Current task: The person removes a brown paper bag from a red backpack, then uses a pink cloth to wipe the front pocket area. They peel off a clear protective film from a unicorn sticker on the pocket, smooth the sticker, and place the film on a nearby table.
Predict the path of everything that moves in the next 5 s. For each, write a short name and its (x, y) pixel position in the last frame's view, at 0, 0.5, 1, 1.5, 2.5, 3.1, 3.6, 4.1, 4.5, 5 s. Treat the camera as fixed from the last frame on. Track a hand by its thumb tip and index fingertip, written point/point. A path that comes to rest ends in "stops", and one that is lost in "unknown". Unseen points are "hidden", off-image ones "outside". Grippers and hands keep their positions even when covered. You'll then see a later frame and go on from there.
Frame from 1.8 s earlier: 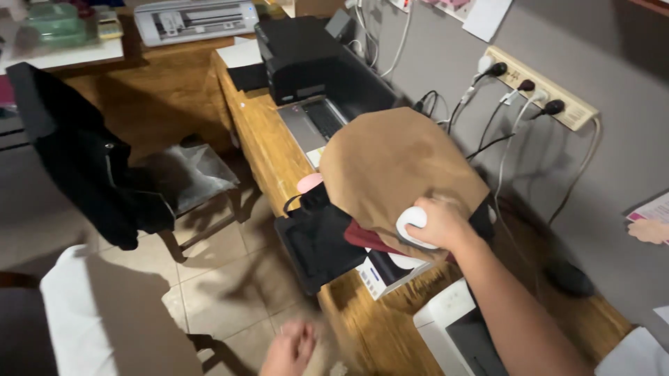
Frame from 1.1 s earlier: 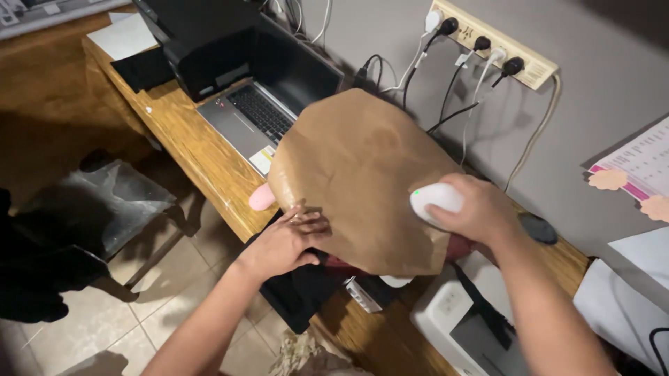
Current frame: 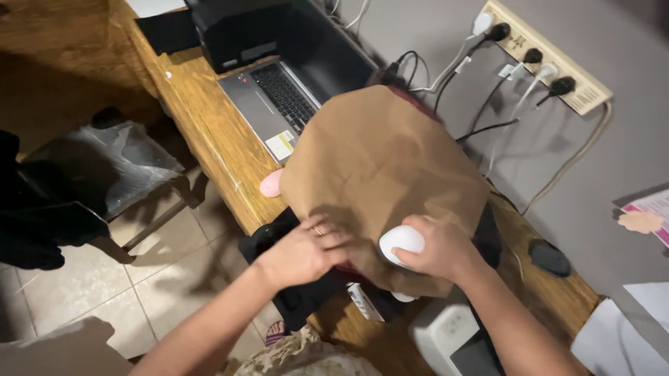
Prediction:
brown paper sheet: (385, 178) (376, 179) (375, 184) stops
left hand: (341, 260)/(351, 254) (345, 266)/(352, 267) stops

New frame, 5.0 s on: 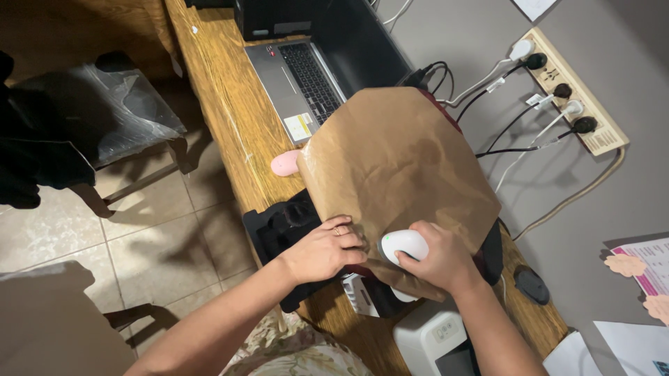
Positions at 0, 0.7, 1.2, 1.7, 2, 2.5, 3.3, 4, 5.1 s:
brown paper sheet: (397, 183) (400, 184) (400, 184) (410, 172) (412, 169) (402, 179) (396, 181) stops
white mini heat press: (409, 248) (411, 248) (436, 246) (497, 228) (500, 229) (418, 236) (404, 222) (401, 210) (398, 214)
left hand: (356, 257)/(365, 258) (356, 258)/(367, 258) (354, 256)/(366, 259) (388, 217)/(405, 219) (400, 209)/(424, 207) (373, 259)/(372, 256) (365, 259)/(367, 258) stops
right hand: (399, 254)/(409, 231) (401, 254)/(412, 230) (423, 250)/(439, 232) (486, 229)/(507, 210) (489, 230)/(511, 210) (407, 240)/(419, 216) (395, 222)/(407, 201) (391, 216)/(400, 193) (388, 225)/(391, 200)

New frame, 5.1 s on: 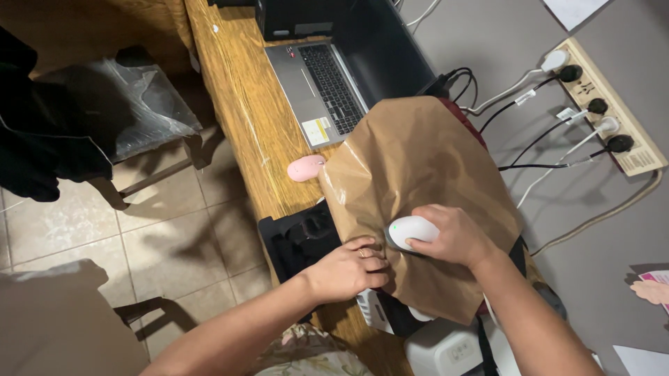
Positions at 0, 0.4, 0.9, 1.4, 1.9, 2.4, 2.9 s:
white mini heat press: (418, 233) (418, 234) (418, 232) (436, 236) (449, 238) (460, 242) (487, 244)
right hand: (408, 243)/(412, 217) (409, 243)/(412, 217) (409, 242)/(412, 217) (427, 244)/(432, 219) (440, 246)/(446, 221) (451, 247)/(461, 231) (484, 248)/(493, 227)

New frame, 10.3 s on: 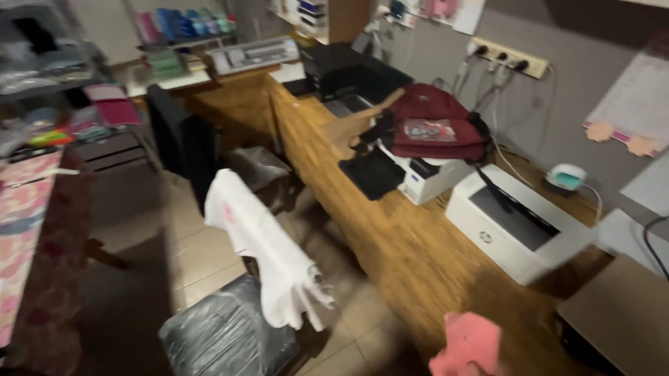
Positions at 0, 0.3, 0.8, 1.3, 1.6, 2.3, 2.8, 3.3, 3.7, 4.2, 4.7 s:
pink cloth: (299, 305) (389, 230) (493, 143) (429, 148) (431, 145) (428, 144) (429, 152) (439, 145) (428, 148) (430, 151) (426, 145)

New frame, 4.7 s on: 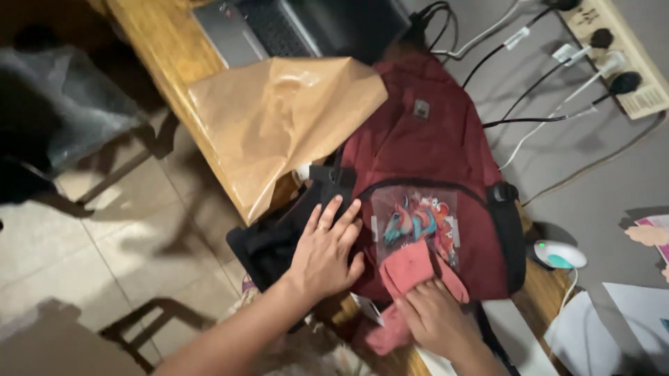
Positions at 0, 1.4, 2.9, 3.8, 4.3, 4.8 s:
pink cloth: (412, 287) (418, 280) (428, 311) (410, 315) (421, 321) (468, 320)
left hand: (361, 258)/(361, 224) (360, 259)/(361, 222) (361, 257)/(362, 222) (362, 259)/(363, 221) (363, 260)/(363, 223) (374, 264)/(364, 223)
right hand: (397, 299)/(406, 307) (401, 267)/(412, 281) (429, 303)/(432, 314) (423, 307)/(417, 302) (437, 307)/(434, 305) (517, 331)/(514, 318)

